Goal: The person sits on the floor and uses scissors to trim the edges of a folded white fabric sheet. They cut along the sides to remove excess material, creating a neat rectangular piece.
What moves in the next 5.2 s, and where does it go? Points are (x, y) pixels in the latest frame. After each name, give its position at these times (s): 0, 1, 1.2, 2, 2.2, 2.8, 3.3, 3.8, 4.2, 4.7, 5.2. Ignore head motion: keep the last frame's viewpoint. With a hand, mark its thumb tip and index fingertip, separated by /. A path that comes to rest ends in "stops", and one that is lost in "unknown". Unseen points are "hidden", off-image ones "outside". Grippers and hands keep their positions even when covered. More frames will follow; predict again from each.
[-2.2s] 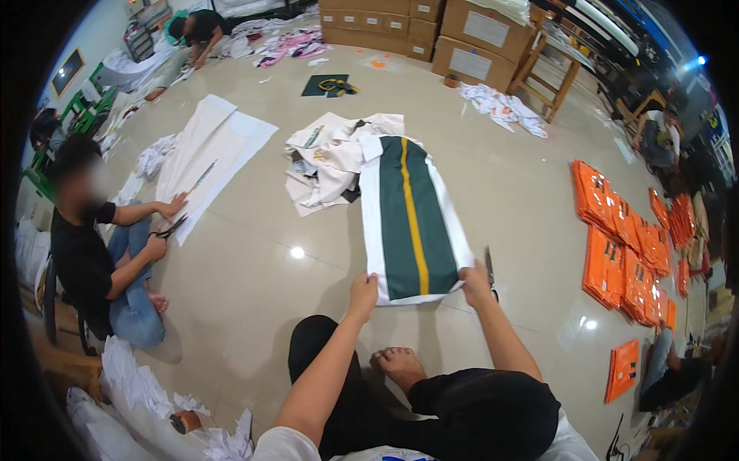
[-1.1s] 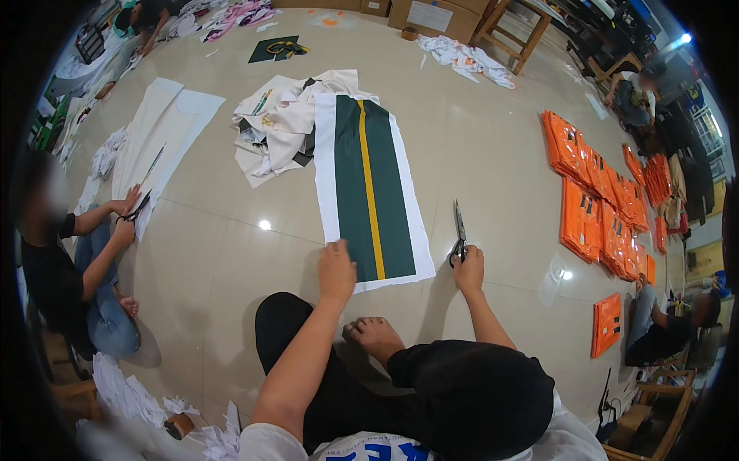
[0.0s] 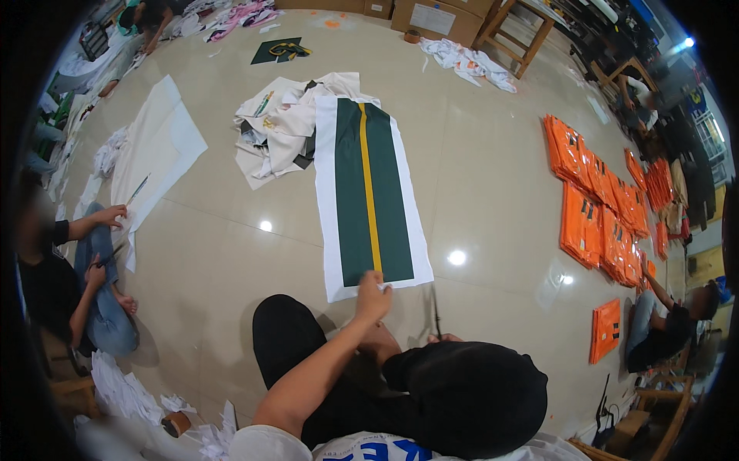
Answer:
white fabric sheet with green and yellow print: (371, 194) (369, 195) (381, 209) (393, 257) (385, 236) (375, 235) stops
black tailor scissors: (438, 323) (466, 294) stops
left hand: (388, 285)/(378, 273) (360, 277)/(346, 255) (364, 308)/(365, 285) (342, 328)/(345, 316) (333, 256)/(329, 257) (337, 188)/(329, 188) (337, 181)/(328, 181) stops
right hand: (454, 329)/(464, 330) (418, 280)/(427, 273) (440, 284)/(445, 274) (453, 313)/(452, 300) (435, 245)/(435, 242) (414, 189)/(419, 194) (422, 187)/(429, 193) stops

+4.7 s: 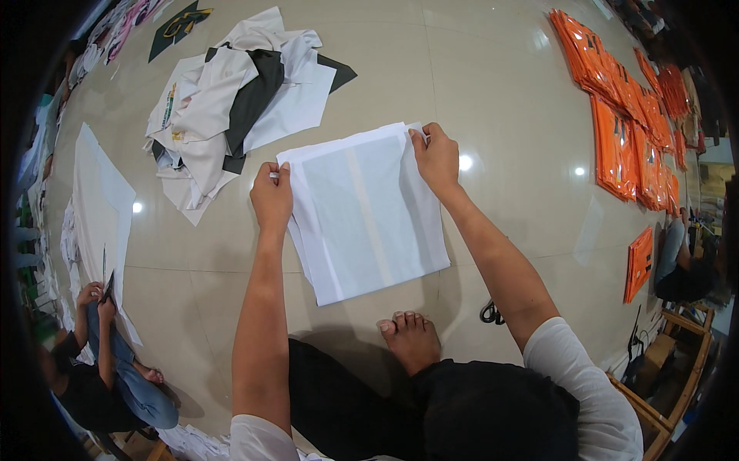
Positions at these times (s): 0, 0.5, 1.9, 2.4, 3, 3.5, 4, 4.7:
white fabric sheet with green and yellow print: (365, 214) (365, 214) (364, 204) (363, 203) (363, 204) (363, 204) (362, 205) (365, 198)
right hand: (413, 132)/(423, 137) (413, 131)/(423, 136) (417, 150)/(429, 136) (418, 149)/(429, 135) (418, 148)/(429, 135) (417, 150)/(427, 136) (366, 186)/(375, 151) (391, 221)/(400, 188)

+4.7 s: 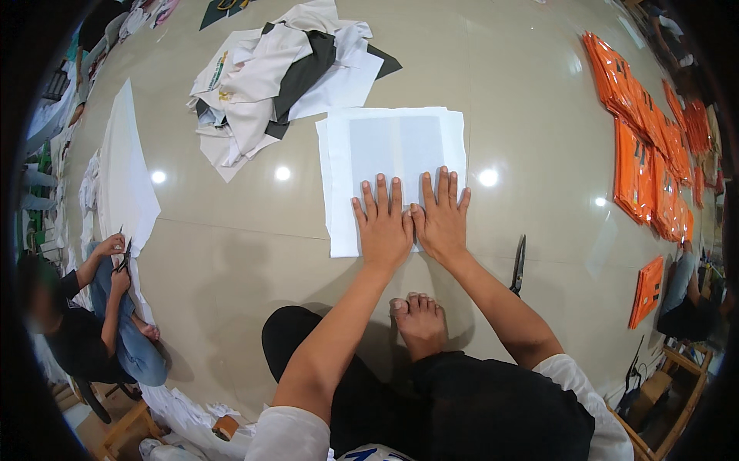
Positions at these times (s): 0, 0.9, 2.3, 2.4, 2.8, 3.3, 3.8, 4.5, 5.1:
black tailor scissors: (517, 274) (517, 274) (464, 309) (462, 308) (460, 301) (463, 297) (459, 291) stops
left hand: (408, 212)/(394, 180) (387, 209)/(364, 179) (405, 244)/(398, 234) (408, 250)/(404, 244) (426, 243)/(428, 248) (436, 241)/(432, 252) stops
right hand: (417, 206)/(429, 176) (464, 225)/(472, 200) (442, 314)/(443, 324) (441, 313)/(442, 323) (440, 303)/(438, 314) (439, 302)/(438, 313) (437, 299)/(439, 310) stops

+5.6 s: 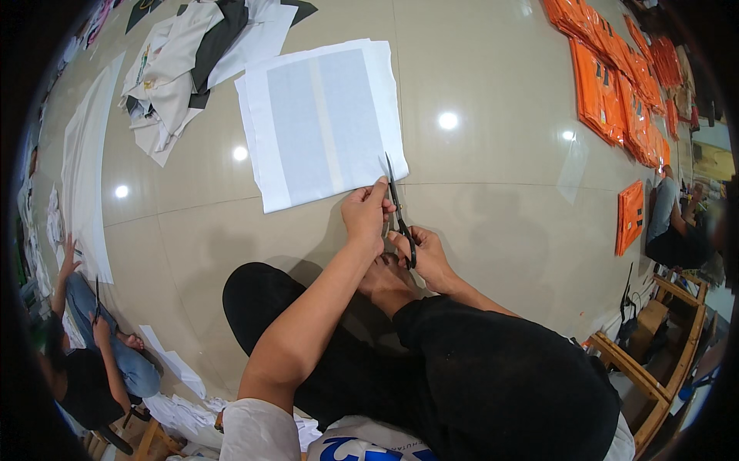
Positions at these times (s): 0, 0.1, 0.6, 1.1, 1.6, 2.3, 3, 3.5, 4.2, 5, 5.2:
black tailor scissors: (400, 213) (398, 214) (400, 208) (397, 205) (397, 198) (396, 198) (395, 186) (395, 184) (394, 180) (393, 170) (393, 172)
right hand: (391, 232)/(399, 246) (391, 233)/(399, 246) (392, 228)/(398, 240) (391, 224)/(398, 236) (390, 216)/(398, 229) (389, 217)/(398, 231) (388, 204)/(395, 218) (388, 204)/(395, 218) (386, 197)/(396, 212) (385, 189)/(392, 204) (385, 190)/(392, 205)

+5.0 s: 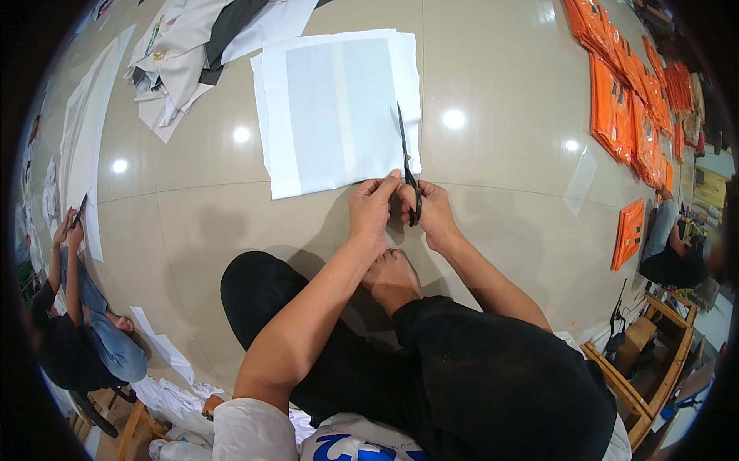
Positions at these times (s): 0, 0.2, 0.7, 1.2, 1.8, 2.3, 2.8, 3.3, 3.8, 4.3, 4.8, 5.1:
black tailor scissors: (408, 165) (408, 168) (406, 156) (405, 156) (403, 144) (404, 147) (403, 138) (403, 130) (403, 131) (401, 117) (400, 114) (400, 110)
left hand: (396, 171)/(395, 186) (396, 170)/(396, 186) (383, 171)/(388, 187) stops
right hand: (398, 184)/(403, 199) (398, 185)/(403, 201) (397, 174)/(404, 190) (395, 170)/(403, 189) (392, 156)/(400, 178) (392, 158)/(400, 179) (391, 151)/(399, 169) (392, 143)/(402, 166) (393, 143)/(403, 164) (392, 131)/(403, 152) (391, 127)/(403, 149) (390, 124)/(402, 144)

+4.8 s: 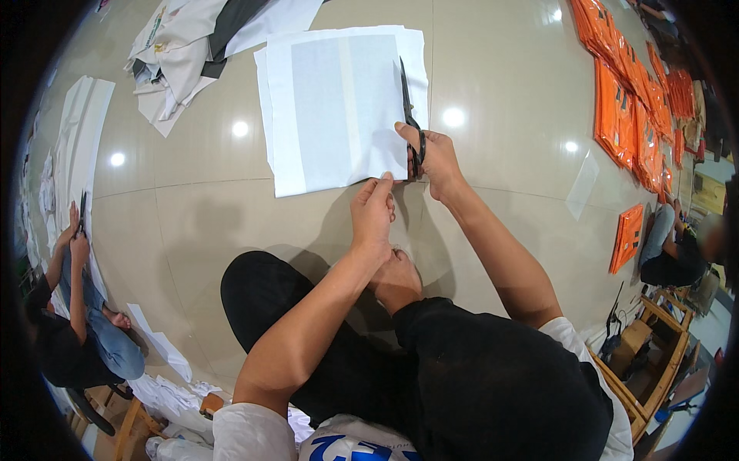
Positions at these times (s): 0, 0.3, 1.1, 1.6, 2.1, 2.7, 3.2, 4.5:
black tailor scissors: (409, 113) (408, 109) (407, 98) (407, 101) (408, 92) (407, 84) (406, 87) (405, 71)
right hand: (399, 126)/(410, 149) (398, 123)/(410, 144) (395, 112)/(407, 134) (396, 115)/(406, 134) (396, 105)/(407, 125) (396, 97)/(405, 117) (395, 100)/(403, 118) (394, 84)/(401, 101)

